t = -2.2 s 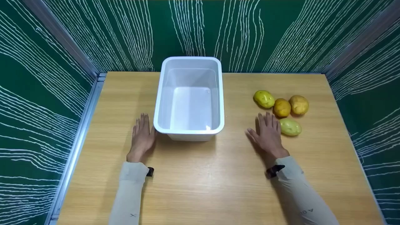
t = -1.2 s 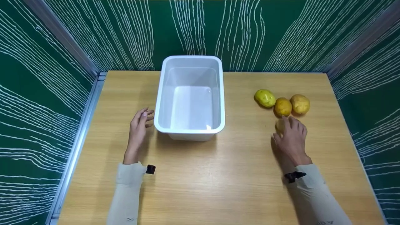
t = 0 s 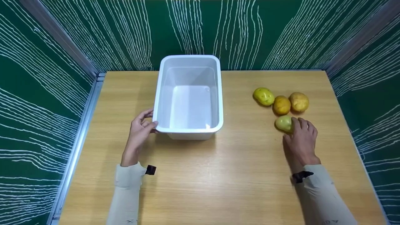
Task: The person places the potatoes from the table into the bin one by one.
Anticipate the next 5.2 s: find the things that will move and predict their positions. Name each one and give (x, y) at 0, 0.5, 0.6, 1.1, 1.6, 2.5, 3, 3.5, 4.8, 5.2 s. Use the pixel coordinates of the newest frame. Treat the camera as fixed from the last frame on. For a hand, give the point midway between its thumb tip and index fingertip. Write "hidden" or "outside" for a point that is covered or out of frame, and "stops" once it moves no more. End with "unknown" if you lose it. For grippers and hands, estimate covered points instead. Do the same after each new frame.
pale green potato: (286, 124) (286, 123) (286, 123) (284, 123) (280, 120) (269, 111) (262, 103) (251, 94) (229, 78) (219, 76)
right hand: (298, 125) (297, 124) (297, 124) (295, 123) (290, 120) (279, 112) (272, 103) (261, 94) (239, 78) (229, 76)

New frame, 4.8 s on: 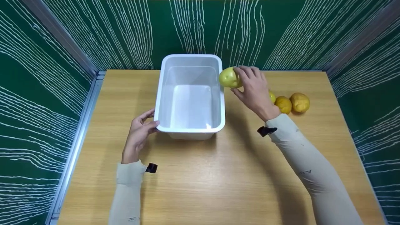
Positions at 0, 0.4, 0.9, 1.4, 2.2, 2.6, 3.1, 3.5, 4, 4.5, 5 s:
pale green potato: (232, 77) (221, 75) (209, 73) (201, 73) (199, 72) (196, 70) (191, 70) (189, 70) (188, 72) (187, 73) (185, 75)
right hand: (241, 78) (231, 75) (221, 76) (212, 75) (205, 74) (202, 72) (197, 72) (195, 74) (194, 76) (193, 78) (192, 79)

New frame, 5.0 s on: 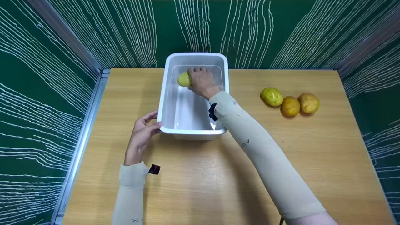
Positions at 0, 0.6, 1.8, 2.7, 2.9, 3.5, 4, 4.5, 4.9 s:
pale green potato: (188, 79) (189, 78) (180, 126) stops
right hand: (197, 79) (197, 79) (197, 78) (203, 71) (206, 68) (221, 62) (245, 60) (263, 71) (270, 80)

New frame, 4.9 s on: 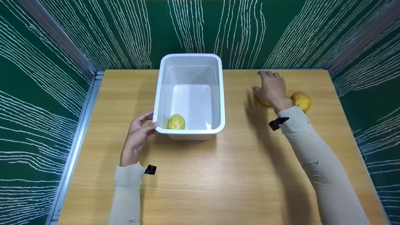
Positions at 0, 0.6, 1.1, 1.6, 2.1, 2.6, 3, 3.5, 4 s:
right hand: (263, 79) (269, 89) (272, 94) (273, 97) (272, 96) (273, 95) stops

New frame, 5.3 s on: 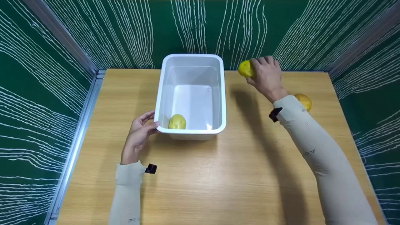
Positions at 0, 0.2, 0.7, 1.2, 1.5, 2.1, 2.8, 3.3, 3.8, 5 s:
yellow-green potato with dark spots: (249, 69) (245, 66) (238, 63) (229, 60) (220, 61) (210, 61) (198, 63) (190, 66) (187, 71) (185, 83)
right hand: (257, 68) (253, 66) (246, 62) (236, 59) (228, 59) (217, 59) (205, 61) (198, 65) (195, 70) (193, 81)

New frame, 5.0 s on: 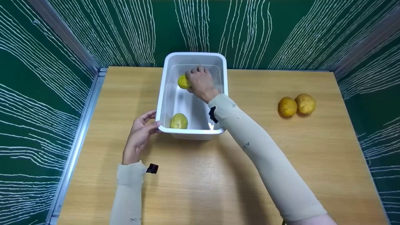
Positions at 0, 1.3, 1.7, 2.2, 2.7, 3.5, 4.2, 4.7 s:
yellow-green potato with dark spots: (188, 82) (193, 93) stops
right hand: (196, 80) (195, 80) (199, 79) (203, 75) (203, 70) (230, 63) (263, 80) (282, 90)

